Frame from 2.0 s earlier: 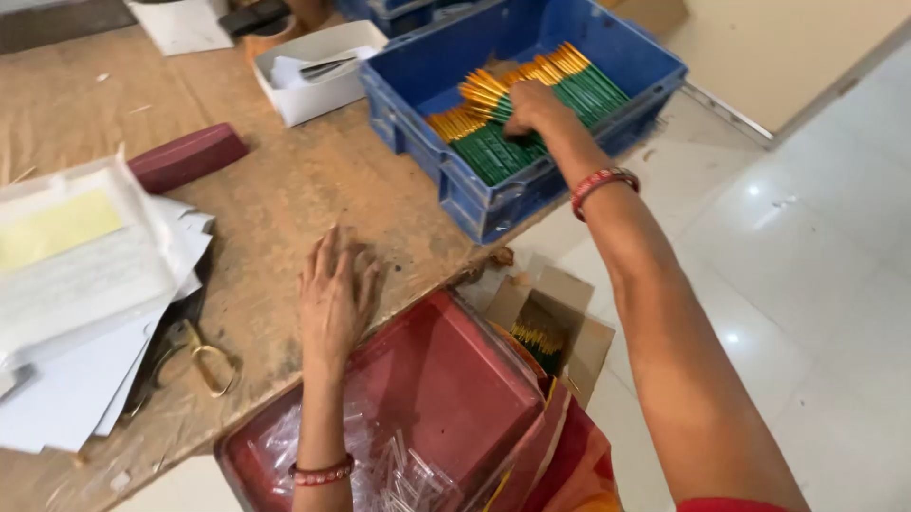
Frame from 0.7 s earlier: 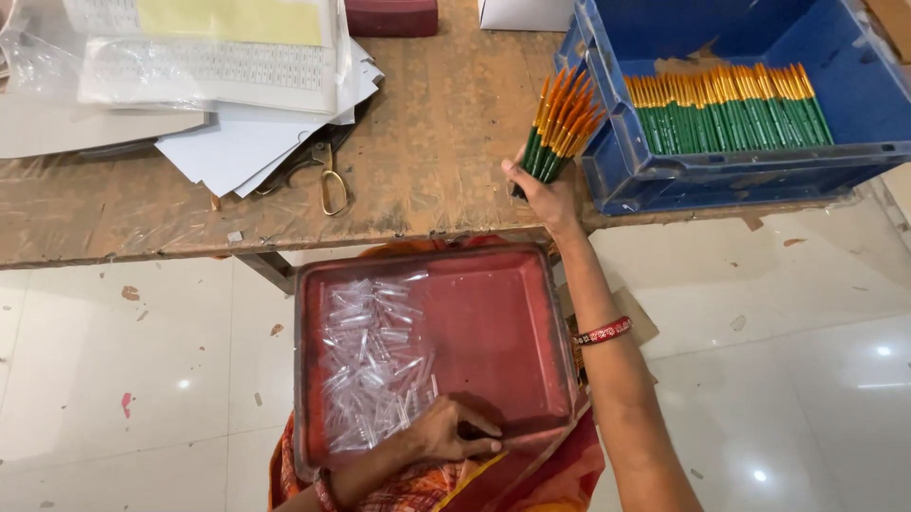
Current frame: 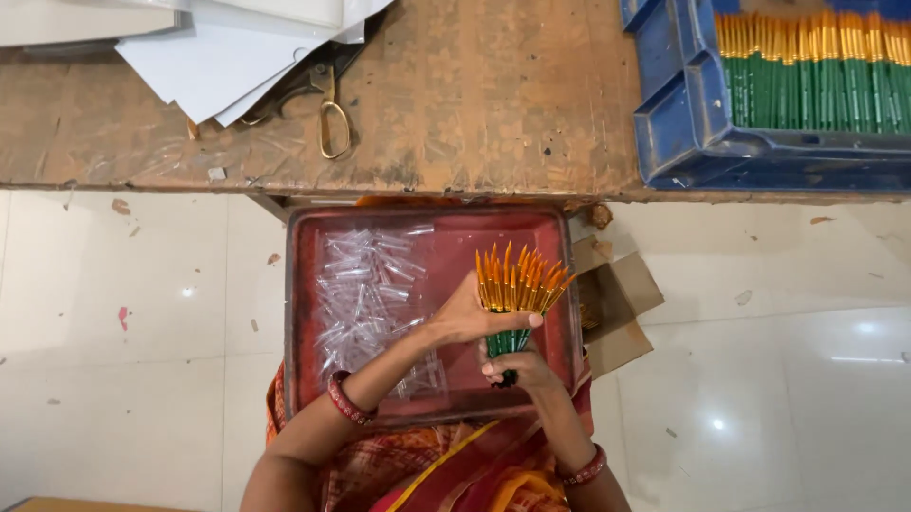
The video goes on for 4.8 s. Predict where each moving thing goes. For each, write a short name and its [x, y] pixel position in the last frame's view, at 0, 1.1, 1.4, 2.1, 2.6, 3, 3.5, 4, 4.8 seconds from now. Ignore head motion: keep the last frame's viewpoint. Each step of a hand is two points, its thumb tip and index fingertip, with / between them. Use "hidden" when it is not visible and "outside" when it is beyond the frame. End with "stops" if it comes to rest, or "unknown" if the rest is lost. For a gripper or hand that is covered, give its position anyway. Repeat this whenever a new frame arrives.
bunch of green paintbrushes: [514, 313] [515, 309] [504, 325] [565, 442] [557, 449] [558, 445] [527, 317] [531, 275] [511, 66]
left hand: [532, 322]/[535, 295] [529, 292]/[524, 281] [514, 301]/[509, 282] [519, 455]/[537, 448] [518, 404]/[537, 389] [523, 419]/[542, 388] [529, 320]/[525, 295] [528, 279]/[534, 263] [526, 79]/[523, 49]
right hand: [490, 366]/[487, 353] [473, 342]/[489, 336] [466, 359]/[478, 350] [510, 416]/[504, 404] [499, 431]/[491, 421] [494, 420]/[492, 415] [482, 357]/[497, 335] [485, 305]/[502, 283] [463, 122]/[477, 90]

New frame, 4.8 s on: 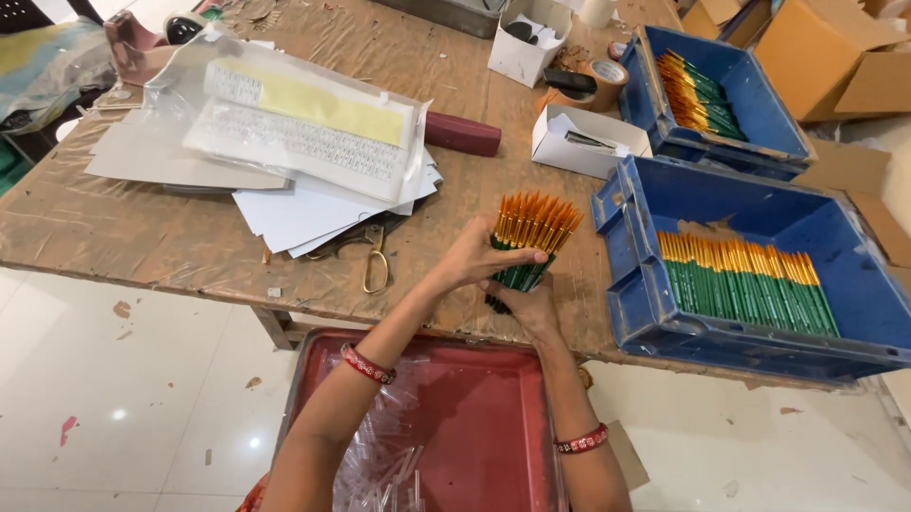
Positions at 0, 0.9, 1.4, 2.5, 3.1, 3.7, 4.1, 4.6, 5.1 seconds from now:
bunch of green paintbrushes: [527, 249] [524, 242] [523, 242] [515, 241] [535, 257] [574, 454] [569, 475] [573, 495] [576, 511]
red plastic tray: [420, 441] [420, 441] [420, 441] [420, 441] [420, 441] [431, 413] [428, 422] stops
green paintbrush: hidden hidden hidden hidden hidden hidden [533, 415] [503, 458] [502, 460]
left hand: [540, 260]/[538, 241] [523, 238]/[525, 233] [520, 231]/[524, 230] [528, 258]/[524, 231] [538, 300]/[531, 268] outside [407, 468]/[387, 471] [465, 417]/[468, 416] [478, 360]/[491, 361]
right hand: [485, 281]/[497, 261] [493, 278]/[509, 256] [493, 277]/[509, 256] [494, 279]/[507, 260] [501, 294]/[505, 284] [524, 443]/[546, 434] [520, 454]/[531, 449] [508, 500]/[519, 493] [505, 504]/[507, 496]

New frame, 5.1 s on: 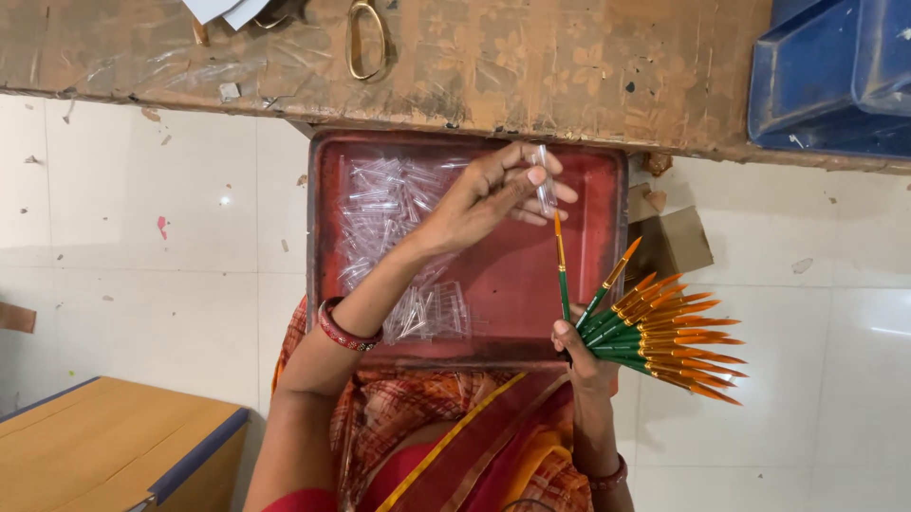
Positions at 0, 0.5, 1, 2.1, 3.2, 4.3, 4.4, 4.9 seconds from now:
bunch of green paintbrushes: [648, 334] [598, 306] [645, 323] [618, 283] [640, 310] [654, 301] [650, 315] [621, 313]
green paintbrush: [562, 280] [558, 261] hidden hidden [574, 254] stops
green paintbrush: [604, 290] [590, 290] [578, 290] [582, 249] [558, 274] [564, 264] [564, 264] hidden
green paintbrush: hidden hidden hidden hidden hidden [584, 268] [576, 281] [564, 281]
clear plastic brush cap: [544, 174] [551, 209] [578, 212] [578, 212] [578, 212] hidden hidden hidden
clear plastic brush cap: hidden hidden [554, 191] hidden [534, 183] [565, 210] hidden hidden
left hand: [535, 172]/[556, 170] [548, 218]/[554, 208] [551, 203]/[574, 197] [466, 302]/[459, 309] [527, 205]/[545, 198] [547, 223]/[556, 217] [549, 208]/[569, 202] [558, 236]/[566, 234]
right hand: [562, 322]/[565, 312] [597, 295]/[614, 280] [567, 325]/[580, 308] [575, 282]/[586, 280] [557, 308]/[570, 285] [584, 301]/[600, 291] [574, 311]/[591, 305] [558, 303]/[590, 281]

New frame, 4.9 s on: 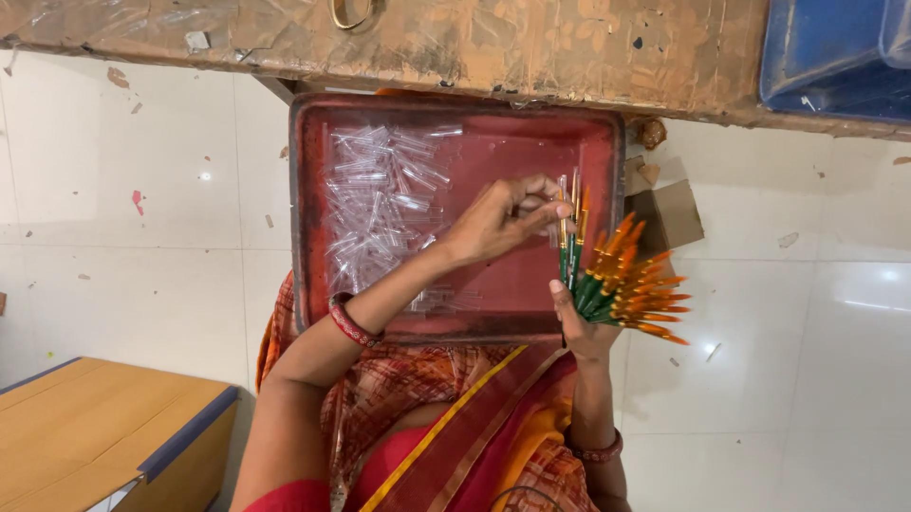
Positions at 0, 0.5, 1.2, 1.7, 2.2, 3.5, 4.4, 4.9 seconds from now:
bunch of green paintbrushes: [621, 289] [634, 271] [627, 283] [668, 286] [670, 288] [618, 272] [620, 260] [621, 287]
green paintbrush: hidden [563, 245] [559, 256] [531, 234] [551, 226] hidden hidden hidden
green paintbrush: hidden hidden hidden hidden hidden [544, 250] [552, 233] hidden
green paintbrush: hidden hidden hidden hidden hidden hidden [576, 234] [549, 261]
left hand: [559, 209]/[567, 208] [543, 186]/[540, 185] [556, 192]/[555, 179] [528, 180]/[522, 158] [572, 253]/[568, 216] [517, 167]/[542, 154] [533, 218]/[528, 206] [526, 168]/[549, 167]
right hand: [557, 279]/[589, 256] [565, 280]/[579, 259] [551, 290]/[560, 272] [601, 272]/[607, 274] [607, 275]/[616, 273] [540, 286]/[546, 269] [563, 262]/[578, 253] [548, 292]/[558, 282]

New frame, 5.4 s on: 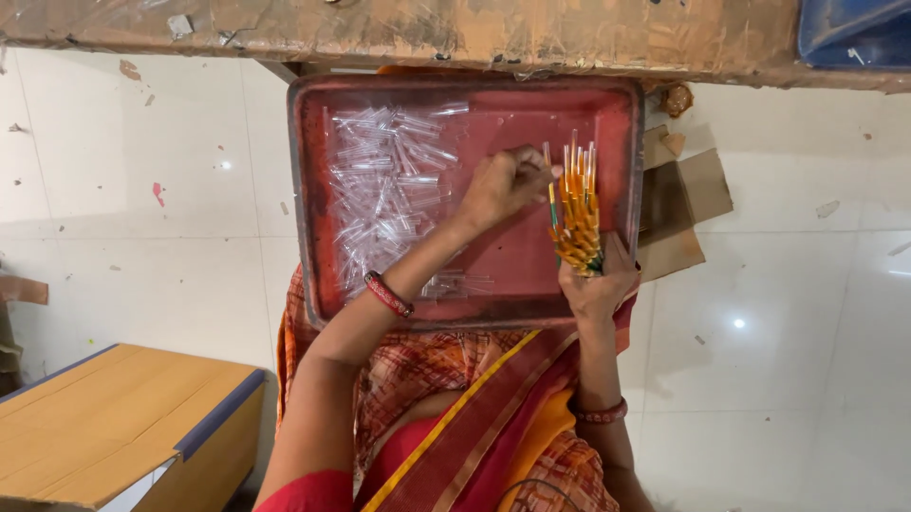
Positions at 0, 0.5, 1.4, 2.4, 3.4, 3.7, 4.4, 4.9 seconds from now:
bunch of green paintbrushes: [581, 235] [676, 263] [639, 271] [584, 257] [656, 241] [639, 271] [596, 237] [662, 264]
green paintbrush: [554, 210] [565, 225] hidden hidden hidden hidden hidden hidden
green paintbrush: hidden hidden hidden hidden [590, 218] [564, 241] [562, 232] [557, 234]
left hand: [554, 166]/[550, 175] outside outside/[609, 510] [570, 497]/[582, 480] [472, 202]/[464, 199] [541, 161]/[559, 145] [562, 171]/[563, 165] [568, 171]/[590, 160]
right hand: [567, 238]/[583, 235] [602, 249]/[610, 254] [568, 256]/[574, 264] [541, 274]/[544, 271] [582, 247]/[592, 239] [561, 271]/[566, 262] [578, 249]/[599, 237] [592, 269]/[607, 256]

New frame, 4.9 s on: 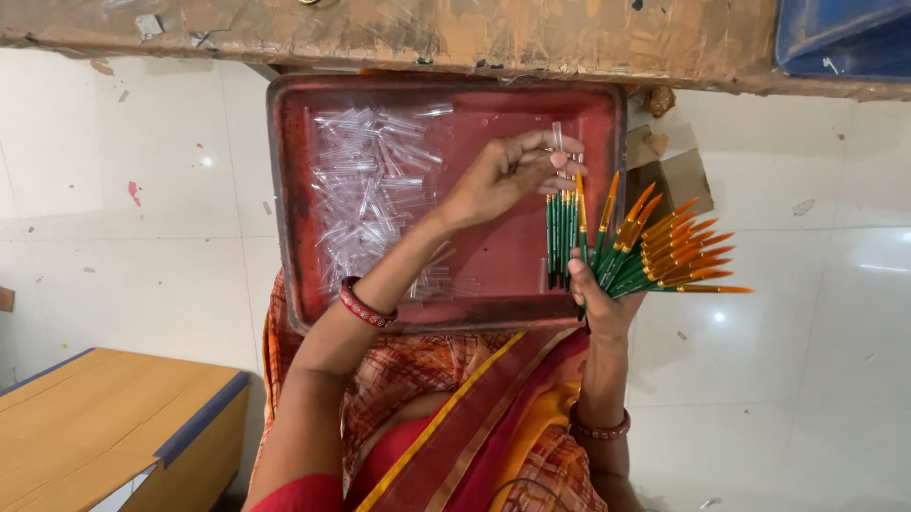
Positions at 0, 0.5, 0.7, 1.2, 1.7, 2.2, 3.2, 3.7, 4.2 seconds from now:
bunch of green paintbrushes: [648, 256] [639, 260] [586, 232] [658, 233] [630, 226] [634, 225] [619, 259] [620, 239] [617, 229]
green paintbrush: [582, 242] [572, 246] [560, 225] hidden hidden hidden hidden hidden hidden
green paintbrush: hidden hidden hidden hidden hidden hidden [549, 246] [554, 251] [528, 227]
left hand: [556, 163]/[577, 152] [572, 201]/[578, 202] [561, 188]/[557, 192] [526, 265]/[530, 270] [404, 198]/[412, 195] [419, 206]/[419, 207] [518, 130]/[536, 119] [554, 194]/[565, 185] [520, 184]/[521, 166]
right hand: [580, 261]/[593, 249] [567, 263]/[581, 252] [575, 249]/[588, 244] [597, 235]/[609, 226] [573, 235]/[577, 227] [575, 238]/[573, 234] [546, 265]/[552, 255] [551, 266]/[539, 255] [572, 233]/[581, 225]

